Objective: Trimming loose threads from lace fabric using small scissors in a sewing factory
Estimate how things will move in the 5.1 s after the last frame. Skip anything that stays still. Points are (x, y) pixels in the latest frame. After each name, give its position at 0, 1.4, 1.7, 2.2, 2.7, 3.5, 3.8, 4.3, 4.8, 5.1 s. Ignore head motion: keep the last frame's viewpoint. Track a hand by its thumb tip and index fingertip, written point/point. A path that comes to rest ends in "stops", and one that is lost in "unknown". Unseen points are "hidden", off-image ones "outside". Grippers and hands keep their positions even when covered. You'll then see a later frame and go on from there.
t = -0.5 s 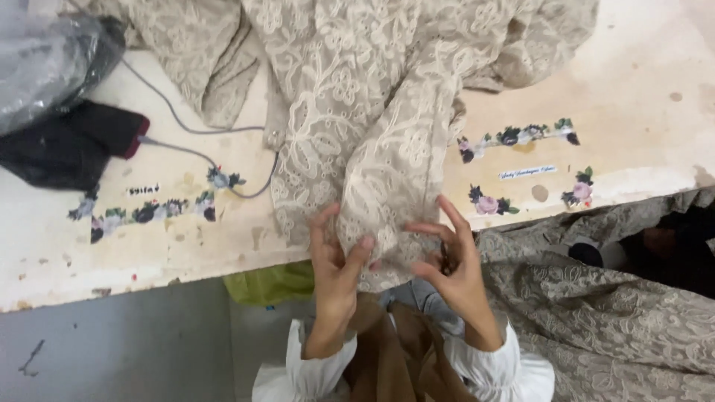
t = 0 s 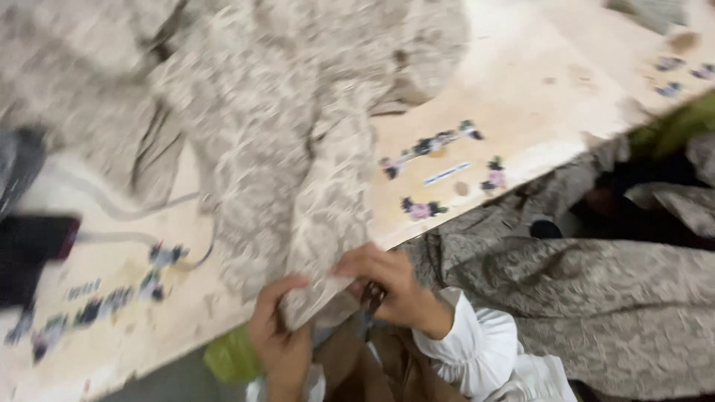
beige embroidered lace garment: (318, 145) (302, 169) (292, 151) (290, 149) (291, 152) (296, 149) stops
small dark thread scissors: (373, 296) (464, 205) (468, 248) (442, 275) (417, 302) (389, 268) (396, 275) (423, 289) (396, 263) (395, 264)
left hand: (305, 304)/(305, 286) (305, 280)/(318, 270) (311, 290)/(314, 298) (349, 273)/(330, 259) (351, 275)/(351, 290) (350, 280)/(339, 286) (346, 279)/(341, 285) (343, 278)/(333, 290) (353, 278)/(348, 281) (355, 278)/(347, 274)
right hand: (348, 287)/(330, 279) (455, 219)/(444, 226) (421, 246)/(431, 219) (375, 295)/(369, 264) (390, 276)/(385, 265) (380, 278)/(380, 261) (396, 289)/(397, 273) (413, 322)/(414, 276) (396, 273)/(400, 251) (384, 274)/(384, 257)

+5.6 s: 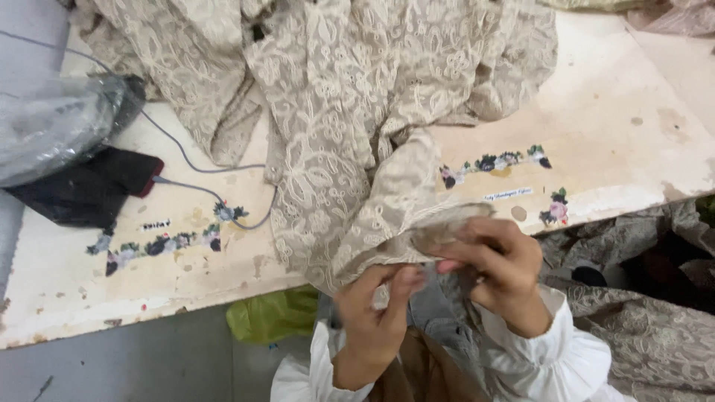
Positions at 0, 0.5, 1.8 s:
beige embroidered lace garment: (378, 136) (374, 115) (367, 90)
small dark thread scissors: (452, 244) (447, 222) (431, 191)
left hand: (404, 276)/(405, 280) (403, 225)/(411, 235) (394, 202)/(399, 199)
right hand: (441, 261)/(444, 249) (424, 207)/(428, 203) (418, 203)/(422, 191)

